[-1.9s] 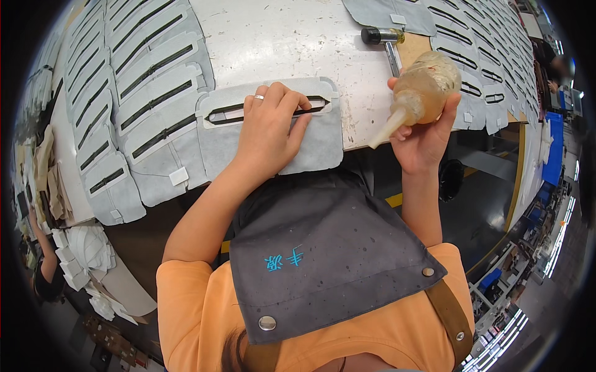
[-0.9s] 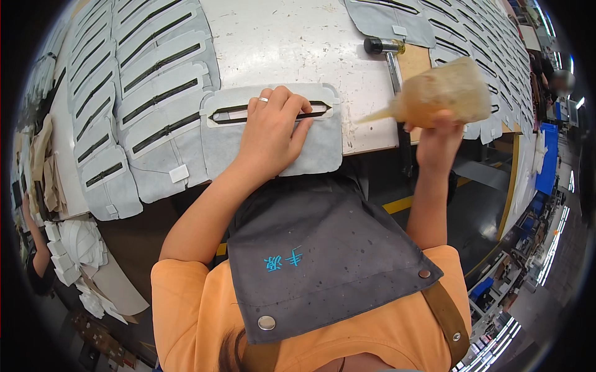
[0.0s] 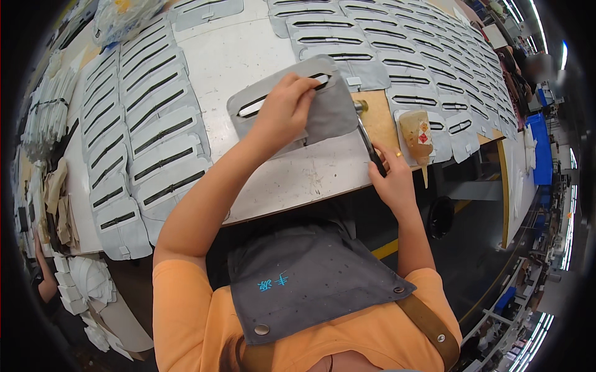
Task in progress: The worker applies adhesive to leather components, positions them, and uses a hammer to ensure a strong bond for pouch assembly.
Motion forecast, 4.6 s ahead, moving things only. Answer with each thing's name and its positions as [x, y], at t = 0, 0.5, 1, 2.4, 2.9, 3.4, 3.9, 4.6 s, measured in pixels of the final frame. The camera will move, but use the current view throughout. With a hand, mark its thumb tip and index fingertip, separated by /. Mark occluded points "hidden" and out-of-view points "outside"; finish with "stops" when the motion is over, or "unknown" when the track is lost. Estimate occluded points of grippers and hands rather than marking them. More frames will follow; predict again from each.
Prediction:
black-handled mallet hammer: [367, 141] [403, 150] [389, 147] stops
gray slotted leather panel: [293, 105] [342, 92] stops
gray slotted leather panel: [208, 12] [208, 12] [208, 7] [225, 23] [271, 181] [275, 178] [282, 174] [269, 186]
left hand: [312, 94]/[316, 86] [359, 79]/[364, 74] [222, 30]/[223, 29] [203, 59]/[213, 48] [301, 196]/[306, 180] [304, 177]/[312, 160] [305, 177]/[316, 157] [235, 174]/[234, 158]
right hand: [372, 165]/[377, 144] [400, 186]/[409, 163] [343, 171]/[344, 151] [337, 154]/[328, 147] [313, 141]/[312, 136] [317, 148]/[317, 141] [329, 172]/[326, 165] [258, 196]/[246, 185]

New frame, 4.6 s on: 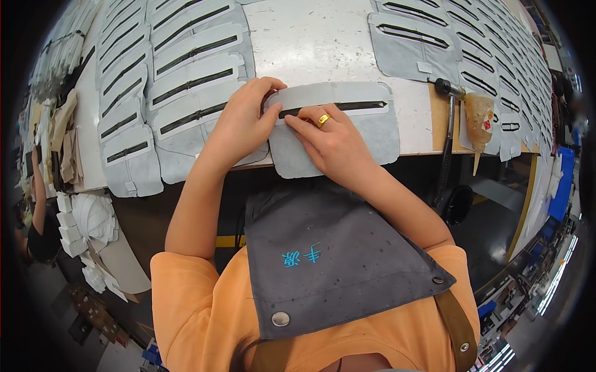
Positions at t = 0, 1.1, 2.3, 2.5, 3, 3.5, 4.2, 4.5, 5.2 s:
gray slotted leather panel: [333, 127] [326, 126] [322, 123] [321, 123] [321, 122] [321, 125] [321, 126] [327, 126] [338, 125]
left hand: [279, 106]/[280, 88] [289, 107]/[292, 90] [343, 115]/[364, 106] [337, 116]/[359, 104] [319, 119]/[341, 108] [301, 117]/[316, 107] [301, 121]/[320, 109] [309, 123]/[326, 110] [274, 142]/[287, 122]
right hand: [302, 136]/[291, 121] [337, 96]/[332, 79] [379, 116]/[377, 99] [373, 116]/[375, 100] [373, 118]/[365, 103] [339, 118]/[332, 107] [345, 120]/[340, 108] [376, 120]/[370, 102] [334, 133]/[316, 117]

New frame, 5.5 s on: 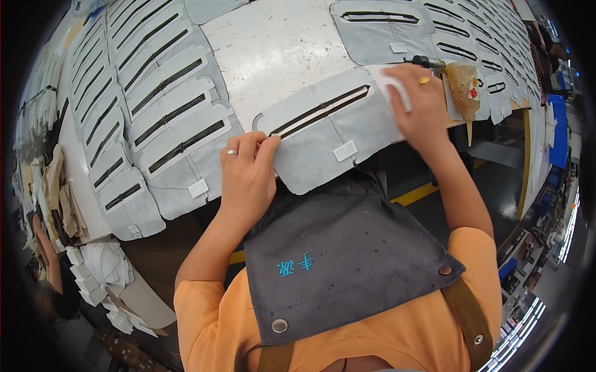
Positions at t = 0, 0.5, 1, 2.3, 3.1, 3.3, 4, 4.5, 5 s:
black-handled mallet hammer: [430, 65] [440, 98] [359, 127] [437, 97] stops
gray slotted leather panel: [328, 128] [330, 123] [329, 125] [281, 89] [283, 86] [283, 87] [282, 92] [282, 92] [290, 89]
left hand: [269, 155]/[278, 138] [309, 159]/[321, 140] [310, 156]/[319, 143] [319, 100]/[322, 85] [304, 113]/[314, 97] [301, 118]/[314, 103] [278, 127]/[288, 114] [281, 133]/[294, 113] [288, 129]/[300, 110]
right hand: [391, 95]/[385, 76] [427, 123]/[429, 90] [371, 142]/[362, 108] [352, 91]/[346, 77] [345, 100]/[335, 84] [350, 104]/[334, 94] [311, 118]/[302, 109] [316, 119]/[305, 109] [333, 115]/[322, 99]

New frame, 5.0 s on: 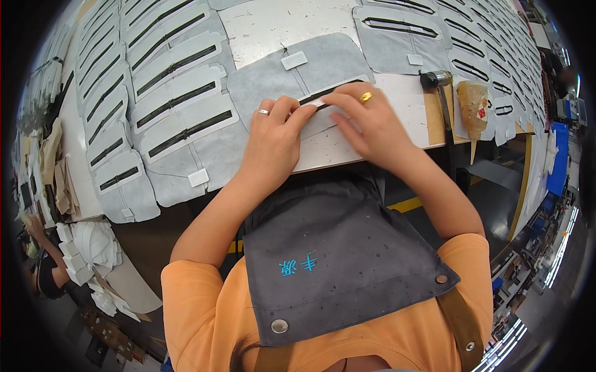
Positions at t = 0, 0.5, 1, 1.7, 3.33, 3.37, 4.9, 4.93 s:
translucent glue squeeze bottle: [472, 109] [472, 109] [472, 109] [472, 109] [494, 137] [494, 139] [488, 137] [484, 133]
black-handled mallet hammer: [445, 112] [445, 112] [446, 104] [413, 96] [444, 122] stops
left hand: [294, 127]/[310, 109] [263, 149]/[270, 133] [264, 152]/[280, 135] [289, 152]/[305, 135] [430, 117]/[445, 76] [445, 117]/[461, 75] [367, 121]/[364, 113] [350, 119]/[347, 111]
right hand: [342, 118]/[333, 101] [312, 135]/[292, 126] [446, 114]/[450, 98] [390, 127]/[387, 80] [503, 157]/[485, 116] [502, 159]/[482, 116] [502, 158]/[476, 116] [498, 154]/[473, 110]

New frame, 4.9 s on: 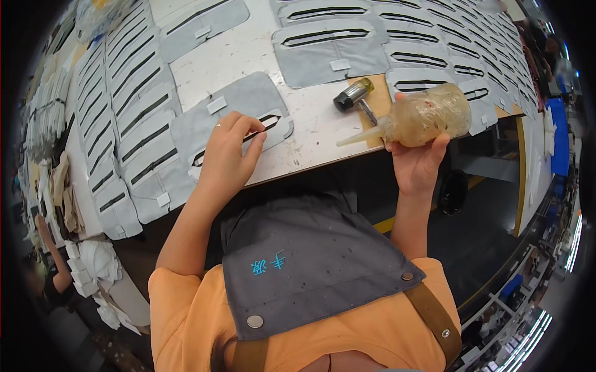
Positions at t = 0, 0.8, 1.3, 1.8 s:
translucent glue squeeze bottle: [426, 116] [332, 102] [330, 105] [335, 80]
right hand: [447, 135]/[415, 96] [329, 120]/[347, 79] [324, 128]/[346, 82] [348, 91]/[349, 68]

